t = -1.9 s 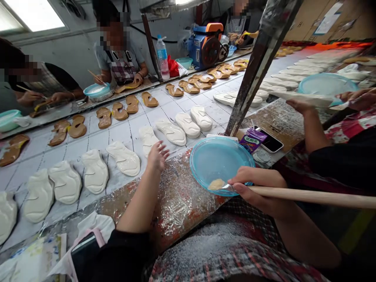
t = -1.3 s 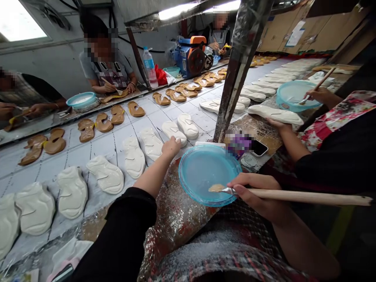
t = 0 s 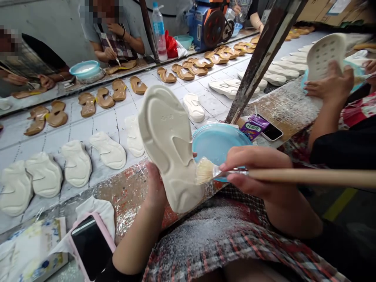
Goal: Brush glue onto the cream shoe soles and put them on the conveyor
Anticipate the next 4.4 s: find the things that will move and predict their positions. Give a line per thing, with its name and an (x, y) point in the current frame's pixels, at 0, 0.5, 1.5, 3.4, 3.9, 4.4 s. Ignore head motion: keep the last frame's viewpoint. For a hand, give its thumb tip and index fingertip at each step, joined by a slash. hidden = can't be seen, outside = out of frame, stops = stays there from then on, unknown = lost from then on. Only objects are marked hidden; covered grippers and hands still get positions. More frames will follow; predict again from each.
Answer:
wooden-handled glue brush: (288, 175) (284, 243) (281, 233) (236, 150) (261, 237) (264, 245)
cream shoe sole: (170, 149) (167, 150) (169, 134) (86, 184) (160, 153) (117, 129)
left hand: (147, 161)/(186, 153) (139, 165)/(188, 152) (144, 142)/(182, 133) (118, 152)/(132, 135) (130, 148)/(171, 128) (129, 153)/(122, 135)
right hand: (223, 178)/(220, 175) (202, 207)/(204, 205) (210, 223)/(206, 207) (214, 158)/(225, 167) (199, 209)/(200, 196) (202, 208)/(205, 203)

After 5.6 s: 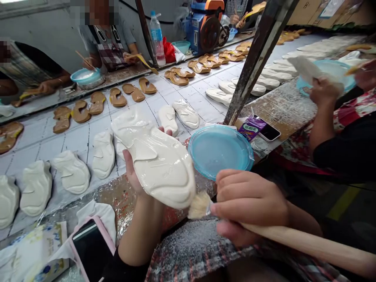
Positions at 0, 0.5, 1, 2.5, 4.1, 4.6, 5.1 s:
wooden-handled glue brush: (282, 235) (280, 190) (282, 166) (281, 225) (285, 183) (279, 209) (238, 148)
cream shoe sole: (154, 159) (163, 150) (96, 155) stops
cream shoe sole: (168, 119) (168, 119) (162, 119) (173, 139) hidden hidden hidden
left hand: (123, 145)/(159, 129) (145, 139)/(157, 131) (165, 128)/(159, 129) (144, 159)/(197, 151) unknown
right hand: (227, 223)/(220, 216) (220, 187)/(221, 192) (221, 163)/(223, 171) (212, 196)/(212, 195) (227, 167)/(226, 156) (211, 182)/(208, 177) (215, 154)/(225, 163)

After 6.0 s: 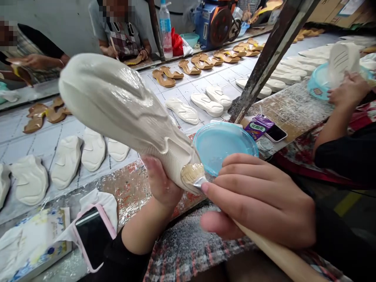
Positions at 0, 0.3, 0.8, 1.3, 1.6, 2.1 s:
wooden-handled glue brush: (256, 237) (261, 231) (281, 213) (299, 211) (302, 216) (290, 192)
cream shoe sole: (132, 121) (124, 128) (143, 147) (156, 153) (159, 151) (145, 144)
left hand: (143, 143)/(147, 122) (133, 143)/(126, 121) (109, 146)/(129, 120) (123, 137)/(153, 121) (125, 135)/(161, 119) (128, 138)/(139, 128)
right hand: (201, 224)/(205, 201) (207, 202)/(212, 196) (219, 181)/(218, 178) (230, 198)/(222, 195) (229, 203)/(218, 199) (226, 180)/(224, 183)

